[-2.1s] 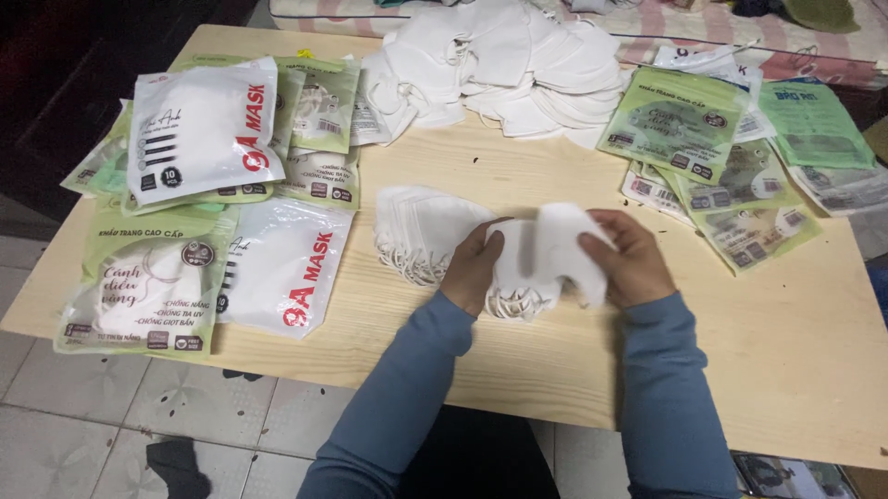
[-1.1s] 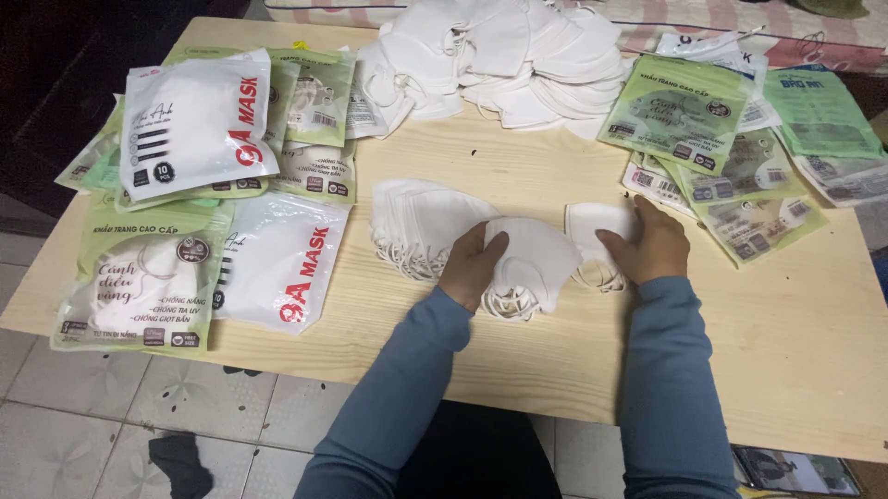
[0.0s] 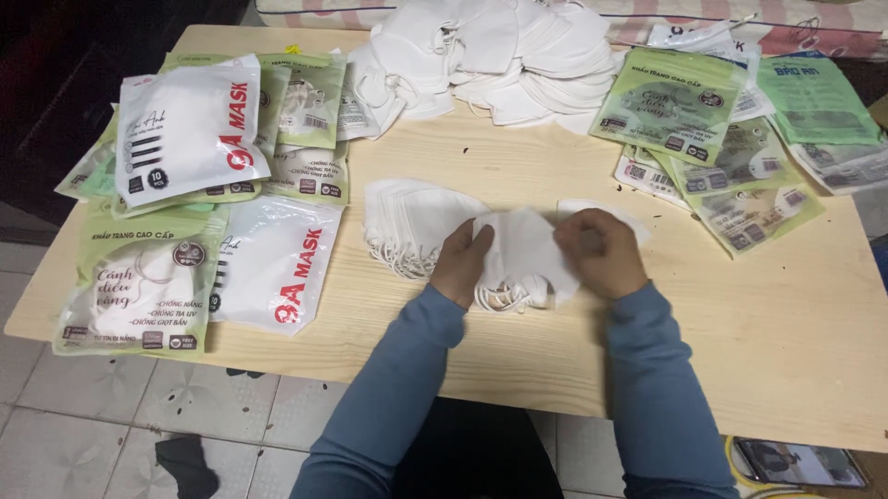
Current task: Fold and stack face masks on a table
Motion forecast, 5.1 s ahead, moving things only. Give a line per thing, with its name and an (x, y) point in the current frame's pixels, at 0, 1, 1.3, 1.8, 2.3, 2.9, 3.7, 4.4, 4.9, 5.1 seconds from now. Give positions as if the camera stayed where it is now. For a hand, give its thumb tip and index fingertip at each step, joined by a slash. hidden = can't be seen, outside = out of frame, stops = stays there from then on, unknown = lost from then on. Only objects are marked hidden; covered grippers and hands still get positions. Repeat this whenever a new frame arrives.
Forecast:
stack of white face masks: (508, 269) (521, 266) (519, 264) (517, 266) (526, 273) (501, 312) (536, 327) (450, 235) (456, 243) (459, 247)
fanned stack of white face masks: (411, 225) (411, 225) (411, 225) (411, 225) (411, 225) (400, 229) (458, 204) (515, 222) (510, 211) (510, 211)
white face mask: (610, 216) (584, 229) (589, 224) (545, 257) hidden hidden hidden hidden hidden hidden
left hand: (491, 226)/(495, 215) (500, 233)/(501, 218) (501, 231)/(500, 216) (499, 222)/(495, 212) (527, 239)/(505, 219) (510, 250)/(510, 232) (548, 284)/(553, 252) (427, 211)/(426, 195) (433, 219)/(434, 210) (438, 220)/(441, 211)
right hand: (558, 234)/(563, 225) (600, 236)/(607, 225) (610, 228)/(614, 225) (566, 249)/(566, 244) (553, 241)/(553, 233) (416, 233)/(418, 163) (486, 211)/(503, 157) (545, 228)/(576, 184) (565, 212)/(575, 182) (566, 212)/(575, 187)

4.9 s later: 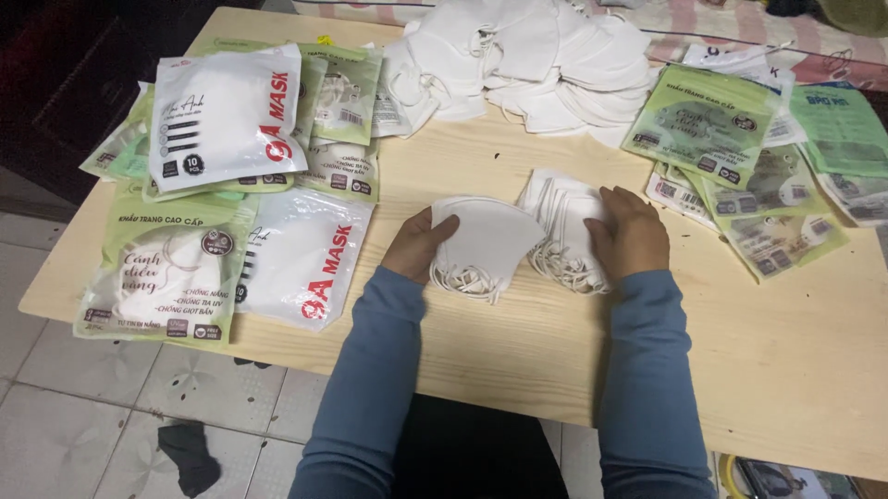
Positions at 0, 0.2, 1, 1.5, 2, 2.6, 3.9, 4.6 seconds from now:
stack of white face masks: (481, 245) (485, 250) (499, 265) (496, 273) (491, 250) (479, 262) (487, 250) (486, 262)
left hand: (462, 220)/(462, 211) (466, 222)/(468, 213) (480, 229)/(488, 217) (487, 241)/(493, 223) (465, 226)/(473, 204) (470, 218)/(487, 222) (461, 212)/(472, 203) (477, 222)/(484, 220)
right hand: (590, 222)/(601, 193) (591, 222)/(601, 198) (524, 234)/(529, 215) (510, 232)/(518, 214) (583, 225)/(612, 203) (548, 229)/(568, 206) (585, 224)/(612, 199) (578, 203)/(587, 193)

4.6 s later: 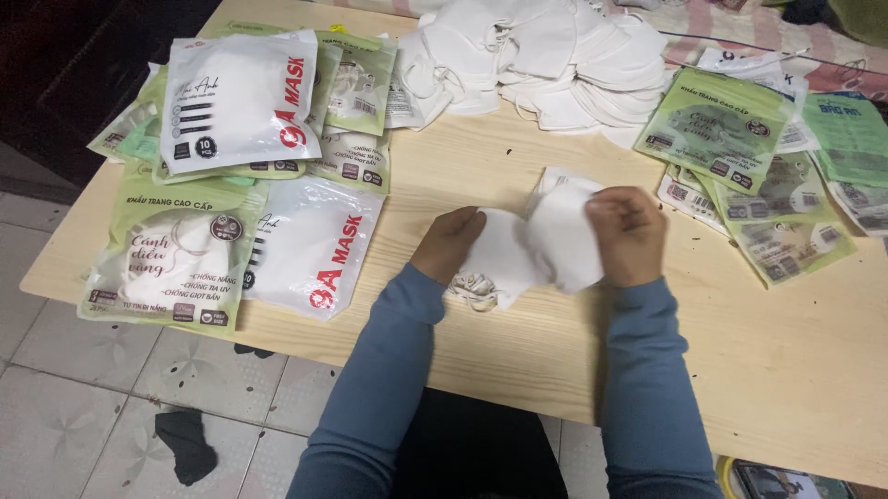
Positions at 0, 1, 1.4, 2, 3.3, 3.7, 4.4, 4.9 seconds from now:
white face mask: (566, 238) (503, 258) hidden hidden hidden hidden hidden hidden
white face mask: hidden hidden hidden hidden (594, 228) (561, 249) (511, 259) hidden
left hand: (486, 219)/(492, 216) (490, 218)/(504, 223) (474, 205)/(483, 201) (474, 214)/(483, 211) (475, 217)/(481, 215) (480, 218)/(486, 215) (500, 228)/(505, 222) (469, 211)/(479, 208)
right hand: (589, 203)/(598, 193) (522, 229)/(526, 222) (595, 202)/(600, 196) (598, 220)/(626, 199) (613, 215)/(629, 213) (570, 220)/(590, 206) (526, 233)/(537, 223) (595, 225)/(624, 203)

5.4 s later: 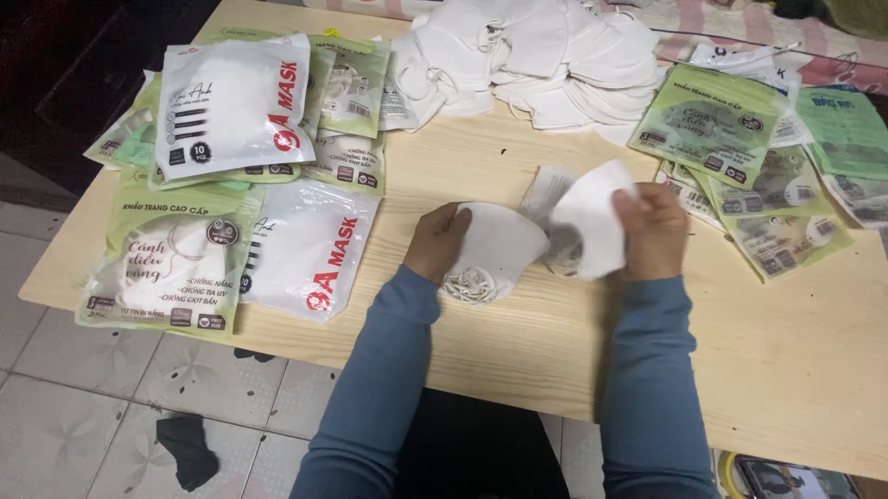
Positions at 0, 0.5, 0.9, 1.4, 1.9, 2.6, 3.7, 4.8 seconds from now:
white face mask: (592, 216) (504, 255) hidden hidden hidden hidden hidden hidden
white face mask: hidden hidden hidden (587, 213) (499, 249) hidden hidden hidden
left hand: (467, 214)/(476, 210) (489, 220)/(500, 219) (465, 209)/(474, 201) (465, 215)/(474, 209) (480, 214)/(491, 212) (464, 208)/(471, 194) (468, 210)/(473, 210) (465, 207)/(475, 193)
right hand: (615, 194)/(630, 193) (510, 236)/(519, 225) (591, 205)/(606, 192) (614, 198)/(627, 195) (522, 230)/(531, 218) (586, 216)/(627, 189) (533, 216)/(544, 193) (590, 213)/(616, 186)

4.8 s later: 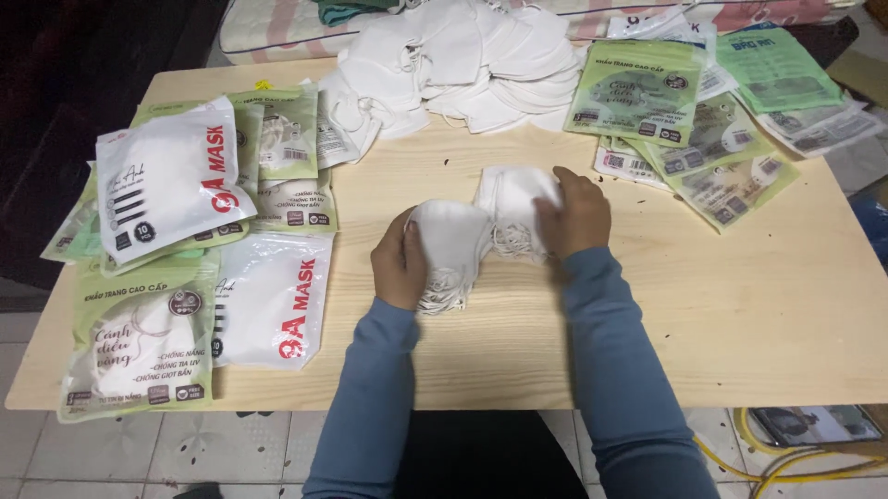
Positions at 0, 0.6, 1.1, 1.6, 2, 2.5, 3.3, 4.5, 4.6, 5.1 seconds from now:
white face mask: hidden hidden hidden hidden (514, 189) (457, 252) hidden hidden hidden hidden
left hand: (409, 224)/(417, 208) (417, 224)/(435, 222) (413, 222)/(425, 217) (412, 222)/(425, 215) (412, 224)/(426, 219) (423, 227)/(434, 222) (419, 226)/(427, 216) (422, 225)/(433, 217) (419, 222)/(430, 215) (422, 227)/(426, 212)
right hand: (539, 201)/(557, 170) (466, 240)/(471, 207) (544, 190)/(562, 168) (543, 200)/(560, 168) (537, 182)/(546, 175) (469, 226)/(474, 218) (535, 205)/(557, 169) (486, 204)/(491, 200) (517, 187)/(527, 184) (530, 208)/(559, 165)

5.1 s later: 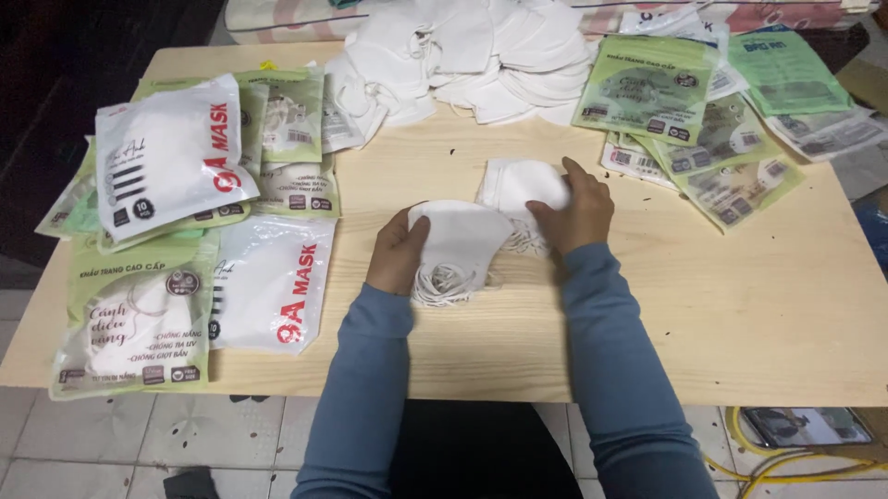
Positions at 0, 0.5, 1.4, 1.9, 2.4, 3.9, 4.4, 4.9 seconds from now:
fanned stack of white face masks: (522, 200) (522, 200) (522, 200) (522, 200) (525, 187) (556, 199) stops
white face mask: hidden (561, 165) (509, 200) (457, 240) hidden hidden hidden hidden
white face mask: hidden hidden hidden hidden hidden hidden (517, 176) (449, 228)
right hand: (535, 203)/(567, 161) (590, 158)/(601, 159) (529, 182)/(530, 184) (470, 212)/(474, 207) (500, 228)/(505, 184) (561, 195)/(568, 189) (543, 189)/(550, 185) (461, 236)/(461, 236)

